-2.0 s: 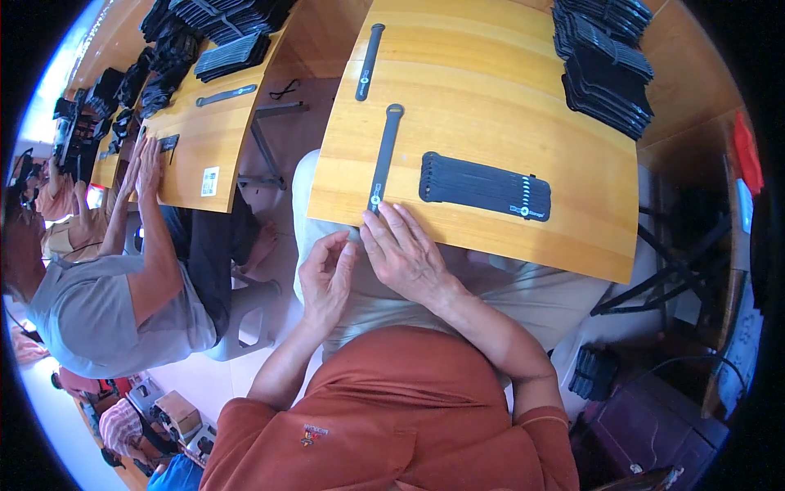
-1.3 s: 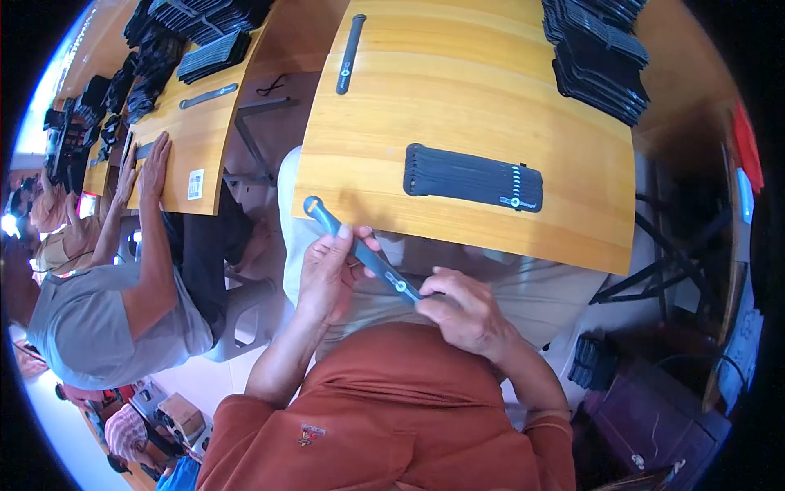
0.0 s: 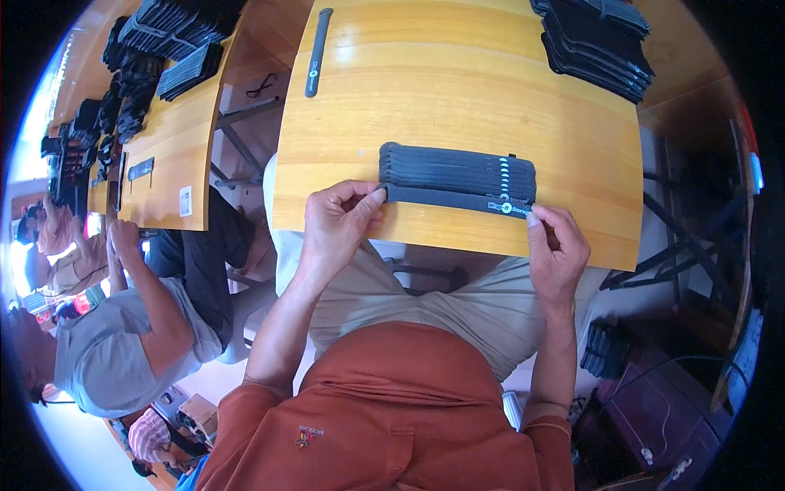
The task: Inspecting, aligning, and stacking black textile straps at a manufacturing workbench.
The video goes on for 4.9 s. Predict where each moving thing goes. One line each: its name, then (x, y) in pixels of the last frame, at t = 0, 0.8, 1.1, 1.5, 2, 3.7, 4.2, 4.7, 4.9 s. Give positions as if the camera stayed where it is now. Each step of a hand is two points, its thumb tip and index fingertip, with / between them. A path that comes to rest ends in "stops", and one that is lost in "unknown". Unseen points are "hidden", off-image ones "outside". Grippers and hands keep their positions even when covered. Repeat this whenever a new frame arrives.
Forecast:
right hand: (533, 218)/(536, 210) (531, 213)/(532, 206) (532, 214)/(533, 206) (530, 212)/(531, 205) (530, 214)/(532, 207) (529, 213)/(529, 205) (528, 214)/(529, 201) (522, 234)/(526, 218) (463, 237)/(472, 209)

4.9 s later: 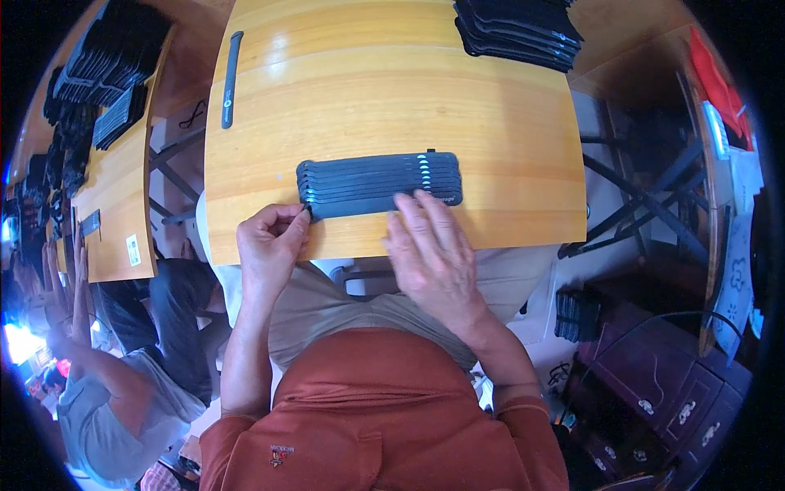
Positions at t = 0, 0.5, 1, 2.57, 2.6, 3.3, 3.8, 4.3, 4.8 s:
black strap with logo: (231, 79) (231, 79) (231, 79) (231, 79) (229, 79) (239, 189) (249, 294) (350, 256) (385, 220)
left hand: (305, 213)/(304, 213) (305, 214)/(306, 214) (307, 222)/(297, 210) (259, 176)/(241, 146) (248, 157)/(228, 129) (254, 279)/(247, 264) (250, 272)/(268, 264) (277, 249)/(292, 250) (310, 228)/(313, 221)
right hand: (394, 242)/(398, 212) (390, 246)/(400, 209) (391, 244)/(400, 208) (413, 237)/(419, 197) (413, 237)/(419, 196) (287, 269)/(271, 247) (319, 334)/(305, 336) (436, 271)/(436, 260) (470, 225)/(469, 210)

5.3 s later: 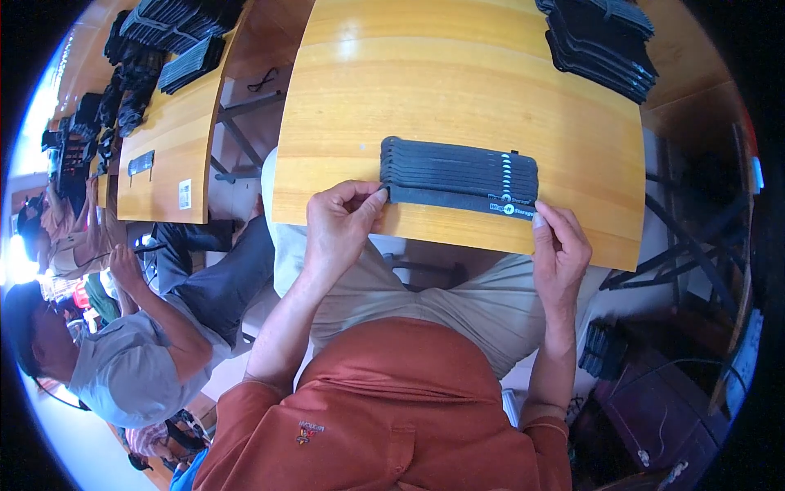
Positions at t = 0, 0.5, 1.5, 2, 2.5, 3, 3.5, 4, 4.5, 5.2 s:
right hand: (540, 219)/(539, 204) (537, 214)/(539, 205) (535, 213)/(536, 204) (533, 213)/(534, 205) (538, 218)/(539, 209) (527, 218)/(531, 203) (511, 222)/(521, 202) stops

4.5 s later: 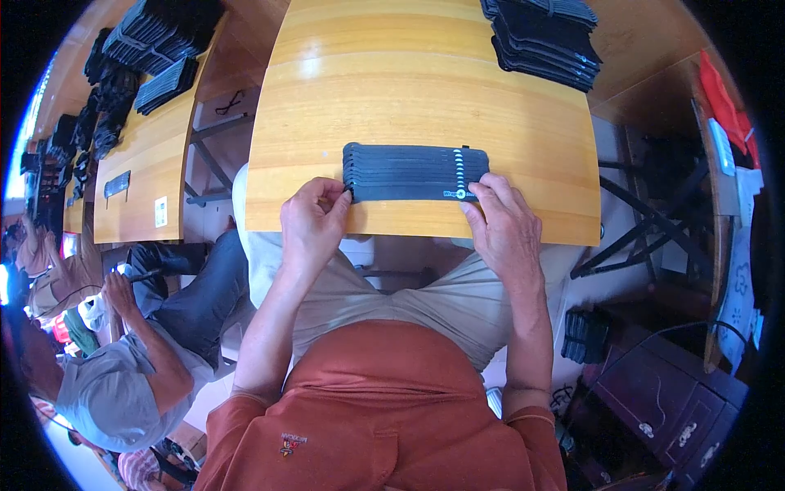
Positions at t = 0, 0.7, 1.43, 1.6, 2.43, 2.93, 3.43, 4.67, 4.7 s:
black strap with logo: (417, 191) (416, 191) (418, 192) (414, 190) (418, 191) (413, 184) hidden (527, 72) (531, 63)
set of overlapped black straps: (416, 172) (416, 172) (416, 172) (416, 172) (416, 173) (416, 169) (422, 164) (535, 54) (537, 45)
left hand: (346, 195)/(341, 195) (344, 195)/(339, 190) (395, 239)/(378, 185) (395, 238)/(376, 186) (360, 194)/(345, 169) (353, 157)/(360, 158) (344, 142)/(358, 142) (484, 14)/(496, 24) (488, 6)/(499, 17)

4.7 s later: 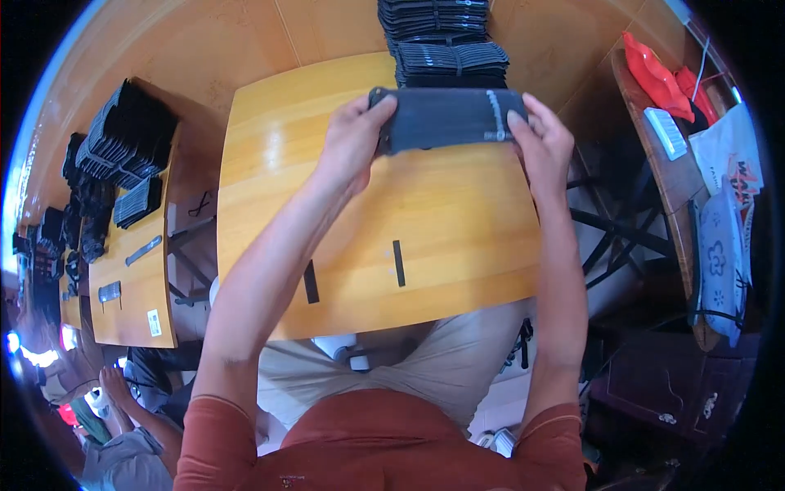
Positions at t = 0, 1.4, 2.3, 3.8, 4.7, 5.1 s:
black strap with logo: (446, 136) (460, 104) (466, 106) (470, 100) hidden hidden
set of overlapped black straps: (446, 118) (460, 96) (465, 96) stops
left hand: (389, 96)/(403, 103) (422, 87)/(419, 88) (415, 79)/(420, 73) (361, 166)/(355, 155) (281, 288)/(275, 273) (285, 288)/(279, 275)
right hand: (511, 117)/(521, 98) (504, 93)/(502, 88) (515, 95)/(509, 87) (524, 93)/(519, 91) (488, 238)/(494, 225) (486, 250)/(491, 239)

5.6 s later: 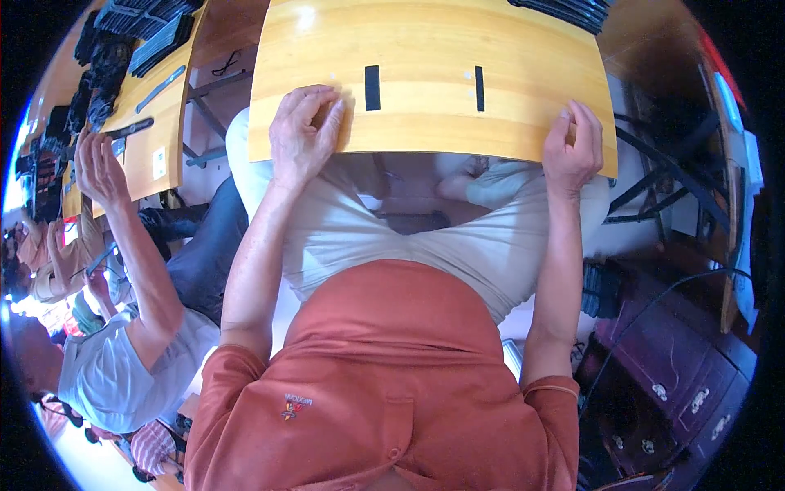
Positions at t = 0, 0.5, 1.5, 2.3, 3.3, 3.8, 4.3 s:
bunch of loose black straps: hidden hidden hidden hidden (532, 240) (515, 248) (510, 256)
left hand: (339, 105)/(333, 97) (337, 110)/(332, 103) (348, 133)/(337, 110) (341, 118)/(332, 104) (322, 106)/(317, 99) (308, 110)/(304, 105) (310, 113)/(307, 108)
right hand: (565, 114)/(570, 104) (452, 170)/(445, 160) (345, 143)/(344, 137) (390, 154)/(391, 144) (545, 245)/(549, 238) (504, 244)/(512, 235) (501, 254)/(509, 243)

